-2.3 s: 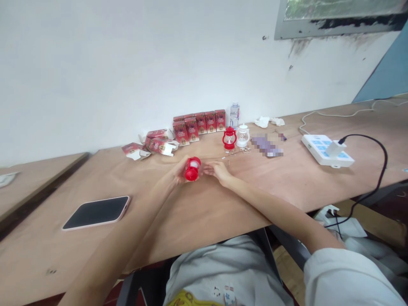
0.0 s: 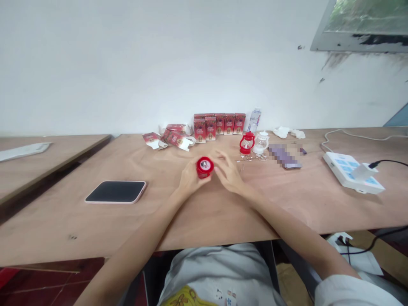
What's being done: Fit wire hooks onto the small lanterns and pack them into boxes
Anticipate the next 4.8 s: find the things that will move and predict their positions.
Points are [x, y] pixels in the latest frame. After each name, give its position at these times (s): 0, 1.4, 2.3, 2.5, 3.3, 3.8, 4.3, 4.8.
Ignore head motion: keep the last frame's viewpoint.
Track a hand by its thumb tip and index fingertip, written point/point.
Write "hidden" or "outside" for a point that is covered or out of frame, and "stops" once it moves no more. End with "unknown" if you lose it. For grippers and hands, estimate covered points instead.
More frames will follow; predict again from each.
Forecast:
small white battery cover: hidden hidden [260, 151] [243, 147] [209, 167] [209, 169] [209, 169] [211, 172]
left hand: [210, 174]/[203, 158] [206, 170]/[199, 157] [206, 172]/[202, 157] [207, 172]/[203, 157] [211, 175]/[208, 159] [211, 175]/[209, 160] [212, 176]/[209, 161] [213, 178]/[213, 168]
right hand: [218, 166]/[211, 156] [233, 162]/[227, 158] [257, 150]/[255, 153] [246, 146]/[244, 152] [214, 171]/[211, 173] [215, 172]/[210, 173] [214, 170]/[212, 171] [209, 176]/[216, 167]

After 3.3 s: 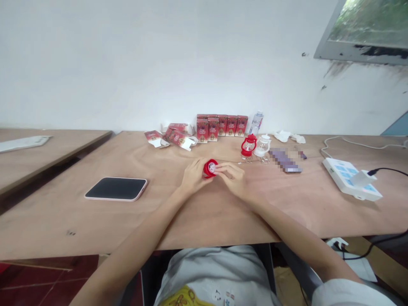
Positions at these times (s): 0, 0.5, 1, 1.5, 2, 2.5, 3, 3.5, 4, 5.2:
small red lantern: [210, 169] [212, 170] [211, 170] [213, 174] [207, 164] [203, 162] [206, 164] [209, 166] [212, 168] [213, 171]
small white battery cover: [212, 167] [213, 169] [213, 169] [214, 173] [207, 162] [203, 161] [206, 163] [209, 165] [212, 168] [214, 171]
left hand: [213, 175]/[211, 160] [214, 176]/[212, 161] [215, 176]/[213, 161] [216, 178]/[216, 169] [210, 169]/[206, 161] [207, 167]/[201, 159] [208, 170]/[205, 162] [211, 172]/[209, 164] [212, 175]/[211, 166] [216, 178]/[216, 168]
right hand: [218, 172]/[214, 173] [218, 173]/[213, 174] [217, 171]/[215, 172] [212, 176]/[219, 167] [231, 165]/[229, 164] [249, 159]/[246, 158] [240, 163]/[240, 164] [242, 164]/[237, 165] [237, 164]/[232, 160] [219, 171]/[215, 173]

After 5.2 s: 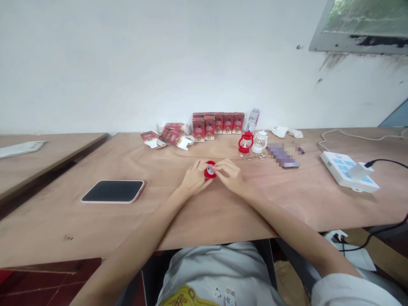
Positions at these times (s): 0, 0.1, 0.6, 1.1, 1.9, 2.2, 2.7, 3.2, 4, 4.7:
small red lantern: [210, 170] [210, 170] [212, 171] [206, 168] [191, 162] [188, 163] [195, 162] [202, 162] [205, 165] [206, 167]
small white battery cover: [210, 170] [211, 170] [212, 170] [206, 167] [188, 155] hidden hidden hidden hidden hidden
left hand: [213, 176]/[212, 167] [212, 176]/[212, 167] [213, 177]/[213, 167] [211, 174]/[208, 163] [196, 159]/[191, 153] [186, 152]/[182, 154] [188, 158]/[190, 157] [195, 157]/[198, 158] [197, 158]/[201, 160] [198, 159]/[204, 161]
right hand: [215, 170]/[212, 171] [216, 171]/[211, 171] [217, 168]/[213, 169] [213, 175]/[205, 165] [220, 167]/[219, 168] [223, 161]/[221, 164] [221, 161]/[220, 166] [225, 157]/[225, 162] [225, 157]/[226, 163] [221, 158]/[224, 164]

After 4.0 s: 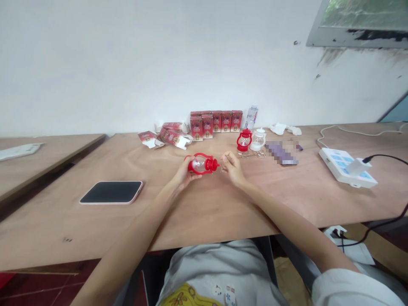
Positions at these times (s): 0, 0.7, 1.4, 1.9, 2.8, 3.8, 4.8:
small red lantern: [203, 164] [204, 166] [205, 164] [206, 162] [232, 152] stops
wire hook: [220, 166] [219, 165] [221, 164] [224, 157] hidden hidden hidden
red cardboard lantern box: [173, 137] [173, 137] [173, 137] [174, 136] [175, 135] [197, 161] [191, 167]
left hand: [195, 157]/[199, 159] [196, 158]/[202, 160] [197, 157]/[201, 158] [206, 162]/[202, 162] [180, 145]/[183, 133] [201, 171]/[202, 156] [204, 174]/[204, 160]
right hand: [223, 156]/[224, 161] [219, 157]/[222, 162] [222, 154]/[223, 160] [225, 158]/[219, 160] [228, 154]/[236, 141] [217, 165]/[210, 163] [213, 167]/[211, 160]

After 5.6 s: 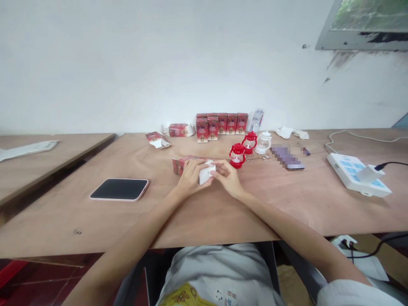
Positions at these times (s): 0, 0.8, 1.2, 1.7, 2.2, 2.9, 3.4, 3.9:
small red lantern: [237, 156] [237, 156] [238, 155] [236, 140] [209, 148] hidden hidden hidden
red cardboard lantern box: [194, 168] [202, 157] [201, 167] [207, 169] stops
left hand: [211, 176]/[210, 167] [201, 161]/[188, 144] [202, 166]/[194, 145] [213, 173]/[196, 156] [214, 175]/[198, 158] [213, 174]/[208, 153] [212, 174]/[210, 155] [212, 174]/[207, 153]
right hand: [211, 173]/[212, 166] [211, 178]/[205, 175] [226, 160]/[227, 148] [240, 138]/[246, 120] [206, 155]/[212, 131] [217, 152]/[209, 154] [212, 153]/[211, 139] [214, 160]/[209, 157]

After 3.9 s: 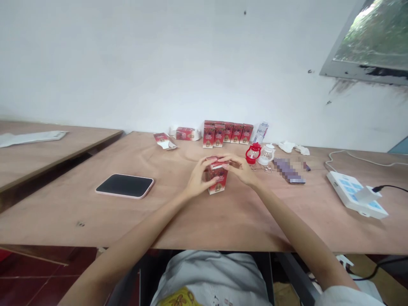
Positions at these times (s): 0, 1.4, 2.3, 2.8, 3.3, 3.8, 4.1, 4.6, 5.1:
red cardboard lantern box: [216, 176] [220, 159] [228, 139] [232, 139] stops
left hand: [219, 179]/[216, 159] [223, 167]/[217, 158] [229, 145]/[221, 142] [230, 146]/[224, 143] [230, 144]/[226, 142] [225, 148]/[224, 143] [222, 148]/[222, 144] [218, 155]/[219, 151] [219, 155]/[220, 151]
right hand: [223, 165]/[218, 163] [286, 178]/[292, 174] [286, 179]/[291, 175] [287, 179]/[293, 175] [287, 179]/[297, 172] [300, 175]/[300, 175] [306, 178]/[311, 181] [292, 176]/[293, 175] [292, 175]/[295, 172]

